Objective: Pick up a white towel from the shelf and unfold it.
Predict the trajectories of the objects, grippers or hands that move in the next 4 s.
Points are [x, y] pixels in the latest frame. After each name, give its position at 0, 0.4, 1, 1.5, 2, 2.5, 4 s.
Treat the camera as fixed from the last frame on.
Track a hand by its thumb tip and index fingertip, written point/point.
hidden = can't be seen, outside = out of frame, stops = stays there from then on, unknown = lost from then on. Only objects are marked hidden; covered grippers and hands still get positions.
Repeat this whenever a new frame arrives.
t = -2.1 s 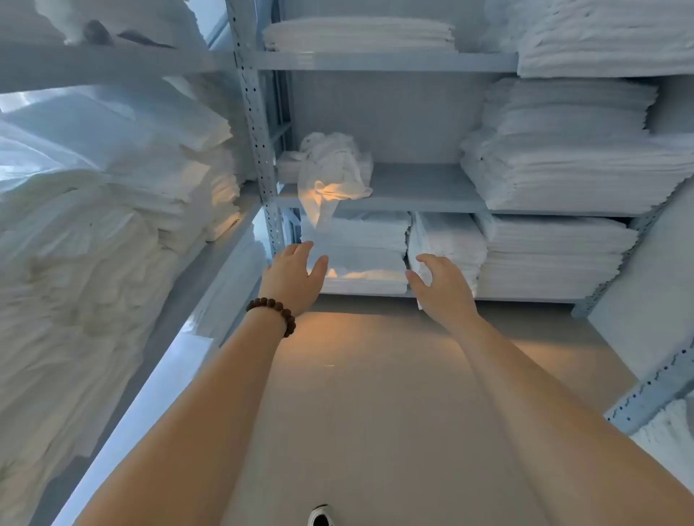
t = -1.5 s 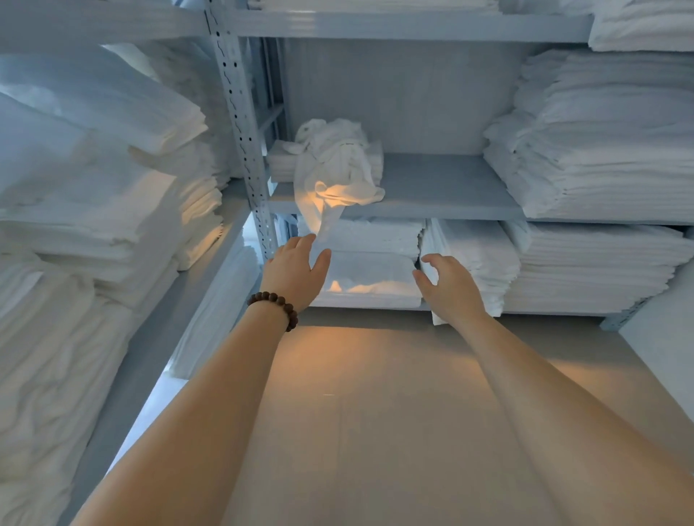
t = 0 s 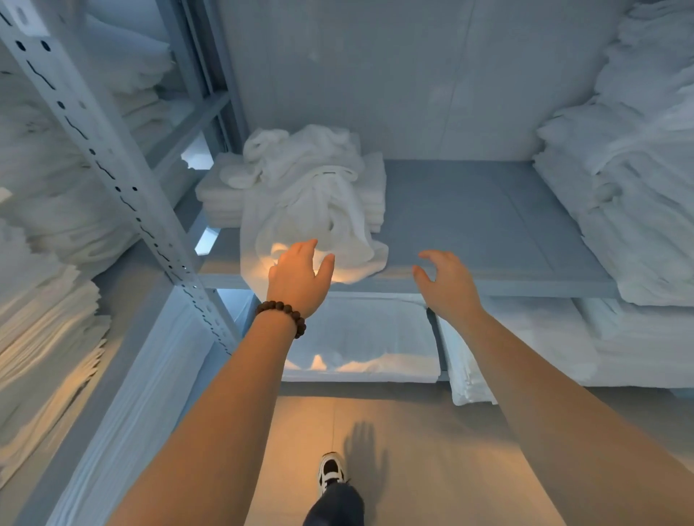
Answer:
white towel: [317, 182] [317, 182] [317, 182] [321, 188] [329, 183] [350, 176] [513, 224]
left hand: [328, 254]/[315, 239] [317, 192]/[307, 184] [317, 176]/[304, 164] [298, 173]/[300, 175] [295, 158]/[298, 158] [327, 120]/[332, 122] [504, 148]/[505, 151]
right hand: [416, 267]/[420, 255] [384, 205]/[390, 197] [369, 180]/[374, 174] [347, 171]/[342, 164] [354, 155]/[354, 163] [400, 121]/[400, 127] [590, 165]/[586, 174]

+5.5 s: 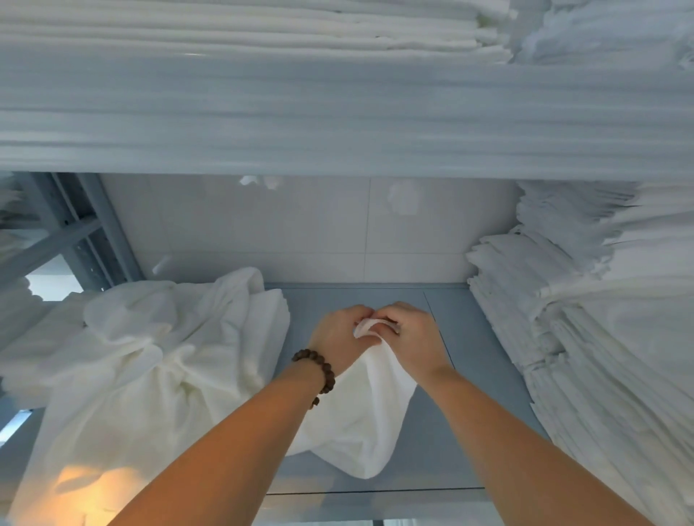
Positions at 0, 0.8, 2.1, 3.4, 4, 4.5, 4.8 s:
white towel: [358, 407] [357, 401] [387, 393] [382, 444] [478, 471] [491, 480] [440, 506]
left hand: [381, 335]/[379, 324] [372, 315]/[372, 317] [343, 279]/[340, 286] [376, 340]/[363, 349] [391, 429]/[388, 424] [370, 420]/[359, 430] [328, 408]/[322, 393]
right hand: [375, 324]/[371, 322] [374, 316]/[376, 309] [434, 300]/[429, 297] [395, 298]/[387, 297] [569, 318]/[561, 316] [640, 355]/[625, 352] [628, 350]/[616, 348]

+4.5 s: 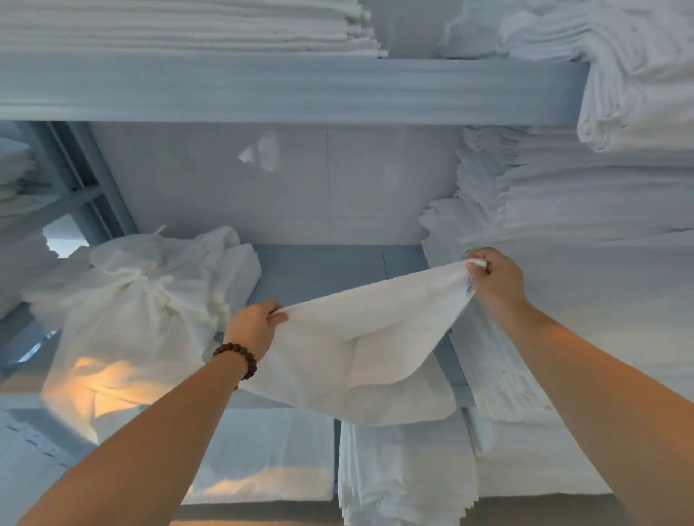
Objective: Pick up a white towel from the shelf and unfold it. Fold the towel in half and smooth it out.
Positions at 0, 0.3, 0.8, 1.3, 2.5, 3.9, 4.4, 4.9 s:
white towel: [363, 347] [315, 351] [309, 374] [314, 378] [313, 381] [325, 385] [312, 413] [305, 428]
left hand: [283, 310]/[278, 318] [240, 286]/[239, 279] [220, 332]/[224, 300] [201, 321]/[209, 320] [180, 301]/[183, 301] [221, 314]/[227, 308] [301, 306]/[304, 301] [323, 318]/[310, 311]
right hand: [474, 264]/[467, 264] [458, 257]/[452, 256] [455, 257]/[447, 259] [454, 281]/[449, 281] [470, 308]/[465, 294] [429, 303]/[432, 303] [329, 313]/[335, 309] [306, 327]/[320, 310]

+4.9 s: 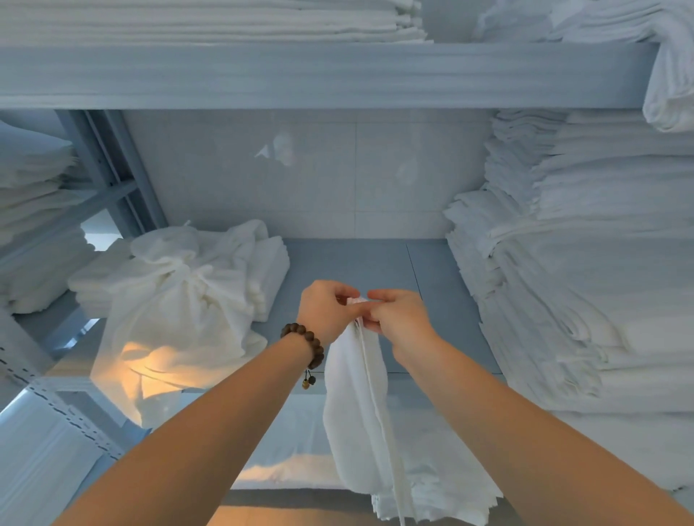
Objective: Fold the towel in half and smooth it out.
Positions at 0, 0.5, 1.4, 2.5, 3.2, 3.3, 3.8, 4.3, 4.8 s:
white towel: [360, 407] [337, 380] [315, 352] [346, 368] [344, 393] [348, 364] [364, 274] [358, 332] [366, 336]
left hand: [375, 301]/[360, 295] [327, 279]/[338, 272] [246, 271]/[260, 256] [281, 298]/[288, 293] [278, 298]/[275, 299] [280, 254]/[273, 251] [292, 295]/[297, 280] [308, 362]/[310, 358] [328, 334]/[327, 329]
right hand: [358, 310]/[368, 295] [401, 301]/[384, 286] [393, 279]/[393, 273] [427, 297]/[431, 293] [425, 293]/[426, 293] [426, 247]/[424, 243] [448, 279]/[440, 267] [432, 373]/[432, 368] [408, 336]/[413, 340]

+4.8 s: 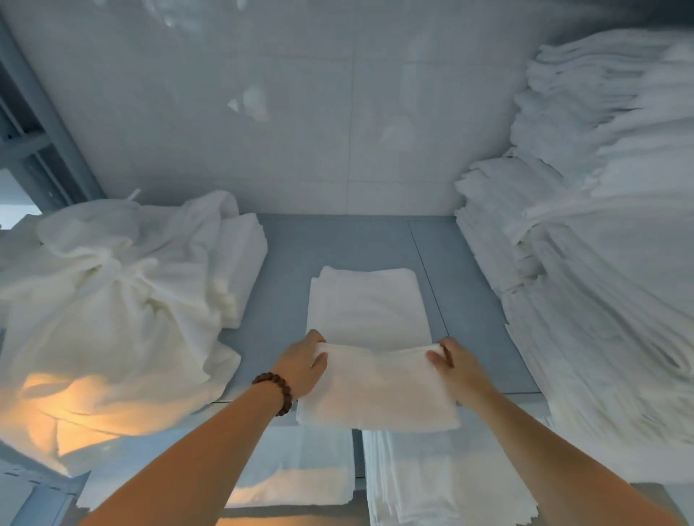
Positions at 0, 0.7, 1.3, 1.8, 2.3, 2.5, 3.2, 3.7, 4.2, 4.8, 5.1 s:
white towel: [374, 352] [373, 360] [370, 354] [366, 351] [366, 356] [370, 357] [367, 372] [365, 373] [364, 375] [366, 360] [366, 356]
left hand: [324, 351]/[322, 344] [323, 314]/[332, 316] [327, 305]/[309, 289] [321, 303]/[313, 308] [313, 320]/[326, 294] [342, 305]/[339, 293] [344, 330]/[329, 306] [335, 319]/[318, 298] [349, 322]/[343, 298] [354, 303]/[347, 283] [356, 296]/[350, 278]
right hand: [430, 353]/[436, 357] [422, 310]/[415, 334] [389, 304]/[394, 285] [373, 320]/[377, 295] [371, 328]/[377, 300] [367, 324]/[373, 296] [364, 336]/[364, 312] [346, 324]/[346, 303] [364, 330]/[363, 307] [364, 304]/[366, 284] [362, 322]/[366, 299]

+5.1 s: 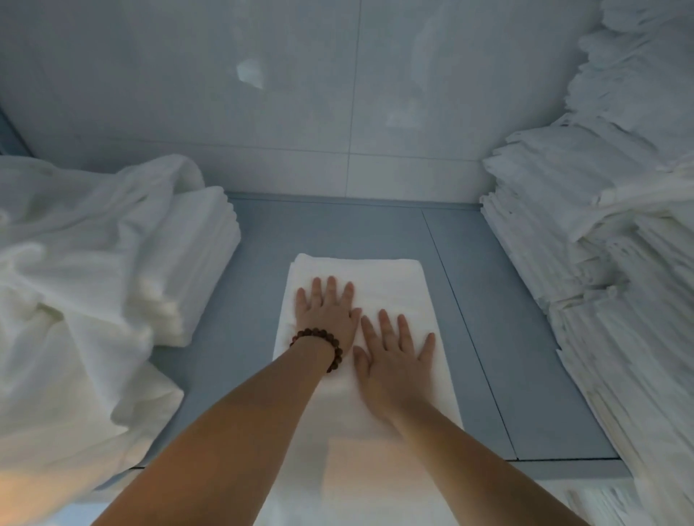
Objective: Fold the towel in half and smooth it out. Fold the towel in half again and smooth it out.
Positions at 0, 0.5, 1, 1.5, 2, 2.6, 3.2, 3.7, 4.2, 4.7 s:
white towel: [367, 390] [362, 409] [362, 388] [359, 385] [360, 377] [362, 371] [361, 347] [358, 356] [362, 376] [362, 376]
left hand: [355, 305]/[347, 279] [355, 352]/[353, 318] [354, 318]/[353, 290] [347, 342]/[341, 308] [350, 327]/[346, 297] [348, 381]/[342, 341] [342, 359]/[334, 323] [347, 441]/[329, 383] [344, 474]/[338, 405] [271, 525]/[324, 454]
right hand: [362, 344]/[369, 310] [361, 369]/[358, 333] [367, 318]/[365, 290] [367, 352]/[375, 317] [360, 334]/[367, 303] [375, 375]/[379, 337] [372, 355]/[377, 321] [401, 412]/[406, 368] [398, 477]/[379, 421] [465, 523]/[405, 457]

